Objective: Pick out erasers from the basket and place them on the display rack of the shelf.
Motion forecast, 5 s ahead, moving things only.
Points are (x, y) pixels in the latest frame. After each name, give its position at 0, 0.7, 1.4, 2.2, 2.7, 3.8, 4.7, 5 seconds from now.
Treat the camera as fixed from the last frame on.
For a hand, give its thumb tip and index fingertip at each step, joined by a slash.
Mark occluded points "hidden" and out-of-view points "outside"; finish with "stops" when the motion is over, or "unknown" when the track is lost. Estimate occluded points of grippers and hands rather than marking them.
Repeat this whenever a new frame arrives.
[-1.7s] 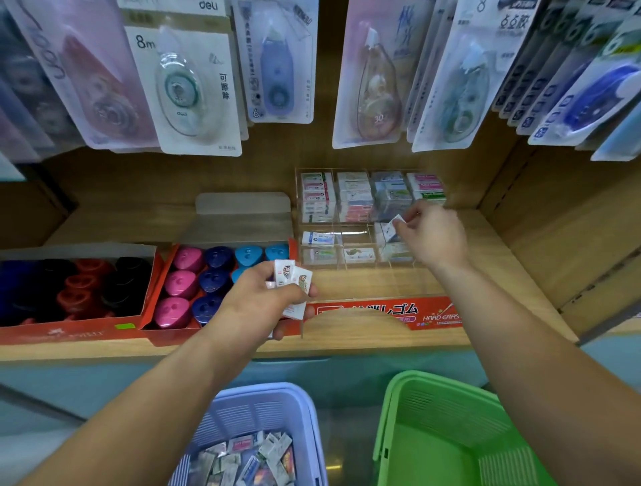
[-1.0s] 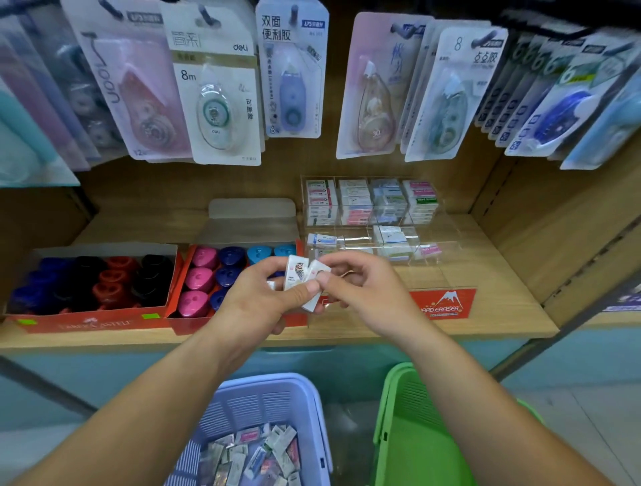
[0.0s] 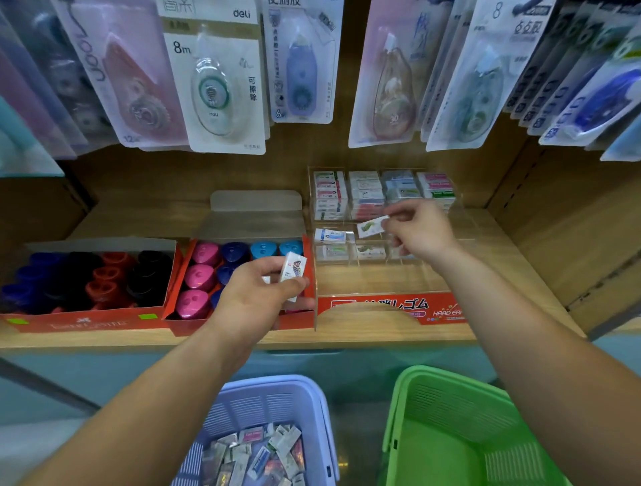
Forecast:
white eraser with brown picture: (293, 269) (302, 267) (345, 270) (365, 219) (362, 229) hidden hidden hidden
white eraser with cartoon print: hidden (267, 278) (280, 282) (282, 281) (299, 265) (367, 227) stops
left hand: (303, 279)/(306, 264) (308, 277)/(303, 262) (307, 285)/(311, 276) (291, 270)/(289, 251) (306, 287)/(298, 239) (303, 271)/(303, 260) (300, 282)/(305, 271) (254, 410)/(258, 403)
right hand: (385, 222)/(382, 212) (361, 233)/(352, 229) (344, 266)/(347, 257) (359, 220)/(368, 209) (365, 244)/(360, 238) (370, 230)/(365, 231) (380, 231)/(374, 224) (347, 374)/(341, 361)

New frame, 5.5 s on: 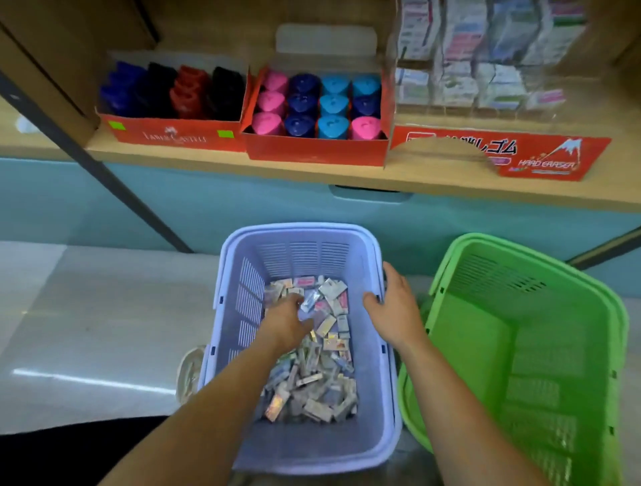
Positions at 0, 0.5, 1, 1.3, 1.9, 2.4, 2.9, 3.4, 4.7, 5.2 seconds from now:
handful of small erasers: hidden hidden hidden (329, 293) (338, 299) (339, 301) (323, 279) (323, 291) (332, 305) (321, 296)
pink-sleeved eraser: hidden hidden hidden hidden hidden hidden hidden hidden (380, 303) (374, 315)
white eraser with pink edge: hidden hidden hidden hidden hidden hidden hidden hidden (359, 284) (355, 303)
left hand: (315, 320)/(300, 300) (332, 308)/(311, 276) (333, 313)/(318, 285) (345, 307)/(325, 286) (355, 316)/(342, 294) (350, 315)/(344, 298) (342, 294)/(333, 285) (340, 273)/(346, 279) (344, 310)/(336, 283) (336, 296)/(330, 281)
right hand: (366, 292)/(382, 265) (364, 290)/(376, 268) (363, 292)/(374, 270) (363, 292)/(374, 271) (364, 292)/(374, 269) (365, 292)/(376, 270) (365, 281)/(369, 266) (345, 305)/(348, 286) (350, 310)/(362, 279) (339, 330)/(346, 293)

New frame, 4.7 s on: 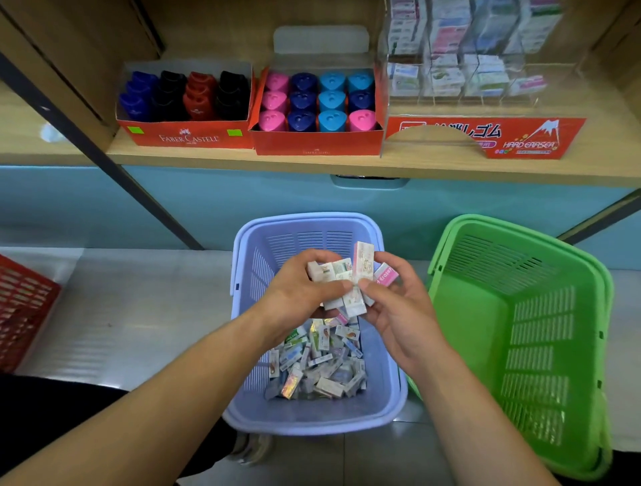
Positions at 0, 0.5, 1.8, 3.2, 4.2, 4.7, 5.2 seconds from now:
handful of small erasers: (340, 281) (330, 274) (332, 281) (378, 215) (418, 82) (428, 88) (435, 83)
pink-sleeved eraser: (384, 277) (378, 288) (375, 289) (422, 244) (528, 60) (537, 59) (537, 59)
white eraser with pink edge: (364, 261) (361, 279) (355, 276) (398, 213) (438, 77) (449, 82) (473, 90)
left hand: (351, 285)/(343, 261) (344, 273)/(337, 261) (347, 288)/(342, 269) (409, 228)/(394, 207) (448, 97)/(435, 70) (463, 100)/(440, 79) (483, 87)/(452, 78)
right hand: (357, 284)/(366, 257) (348, 303)/(352, 269) (346, 298)/(351, 279) (432, 240)/(446, 230) (545, 46)/(546, 39) (563, 51)/(559, 42) (475, 88)/(478, 82)

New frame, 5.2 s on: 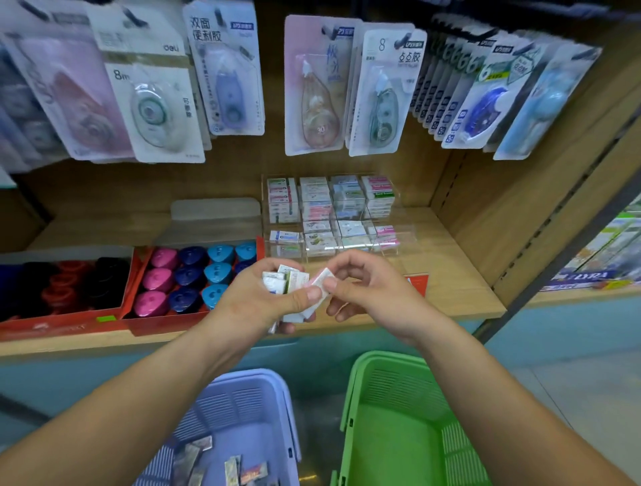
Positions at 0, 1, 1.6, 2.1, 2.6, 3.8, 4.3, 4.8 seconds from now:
handful of small erasers: (286, 286) (276, 287) (249, 281) (254, 270) (265, 274) (240, 279) (252, 276) (248, 271)
white eraser with pink edge: (319, 290) (315, 294) (351, 248) (346, 215) (343, 220) (343, 220) (343, 220) hidden
white eraser with lime stripe: hidden (285, 288) (260, 282) (263, 266) (277, 274) (311, 295) (342, 249) (353, 219)
white eraser with green band: hidden hidden hidden hidden hidden (250, 278) (264, 274) (260, 268)
left hand: (320, 296)/(306, 272) (309, 312)/(294, 280) (272, 298)/(263, 272) (276, 284)/(265, 261) (288, 291)/(276, 272) (258, 298)/(258, 279) (275, 283)/(265, 270) (273, 275)/(260, 263)
right hand: (323, 283)/(324, 279) (324, 298)/(326, 282) (366, 254)/(362, 239) (352, 208)/(352, 202) (302, 257)/(293, 255) (328, 294)/(327, 281) (356, 251)/(356, 241) (366, 211)/(361, 204)

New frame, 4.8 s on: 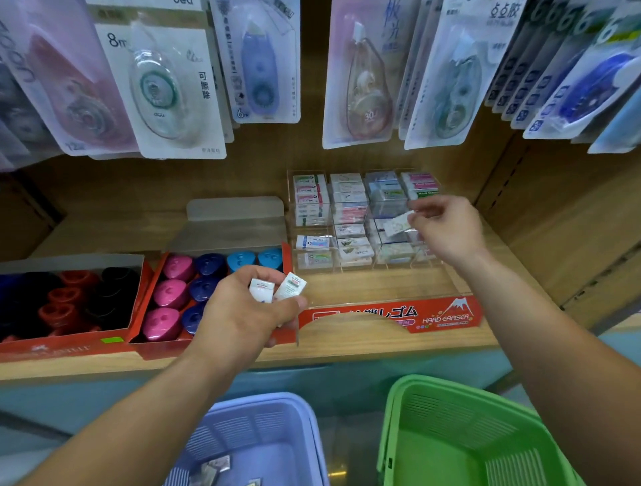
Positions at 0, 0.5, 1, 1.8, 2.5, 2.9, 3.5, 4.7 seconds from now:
handful of small erasers: (275, 290) (293, 294) (249, 301) (265, 303) (266, 294) (245, 291) (250, 291) hidden
white eraser with green band: (290, 288) (308, 292) (315, 295) (340, 310) (326, 232) (310, 226) (313, 233) (313, 233)
blue and white eraser: hidden hidden hidden hidden (275, 296) (251, 292) (256, 290) (415, 298)
left hand: (306, 296)/(290, 280) (317, 314)/(309, 286) (301, 307)/(287, 293) (307, 321)/(291, 289) (280, 309)/(268, 272) (258, 311)/(255, 275) (268, 305)/(256, 275) (290, 324)/(296, 297)
right hand: (411, 215)/(405, 206) (400, 238)/(390, 233) (332, 303)/(330, 284) (356, 308)/(353, 292) (334, 223)/(334, 217) (314, 221)/(309, 215) (327, 222)/(323, 205) (412, 285)/(403, 277)

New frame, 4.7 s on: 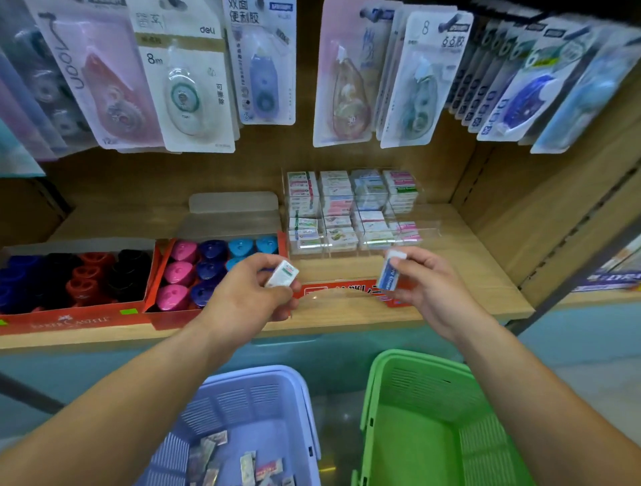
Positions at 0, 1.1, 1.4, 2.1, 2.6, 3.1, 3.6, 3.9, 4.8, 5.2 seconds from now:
blue and white eraser: (391, 271) (403, 210) (403, 212) (409, 216) (409, 216) (409, 216) hidden hidden hidden hidden
green and white barcode eraser: (282, 276) (298, 261) (295, 264) (324, 265) (314, 276) (320, 287) (324, 229) (304, 228) (304, 228) hidden
left hand: (288, 291)/(293, 271) (306, 272)/(309, 256) (301, 276)/(306, 258) (335, 290)/(337, 259) (308, 288)/(305, 274) (309, 304)/(305, 277) (286, 286)/(285, 258) (269, 278)/(263, 250) outside (261, 467)/(237, 451)
right hand: (389, 262)/(382, 255) (402, 205)/(406, 202) (407, 206)/(409, 200) (368, 253)/(366, 251) (326, 275)/(324, 262) (337, 290)/(335, 275) (337, 222)/(334, 216) (309, 222)/(304, 223) (296, 460)/(311, 414) (306, 469)/(316, 417)

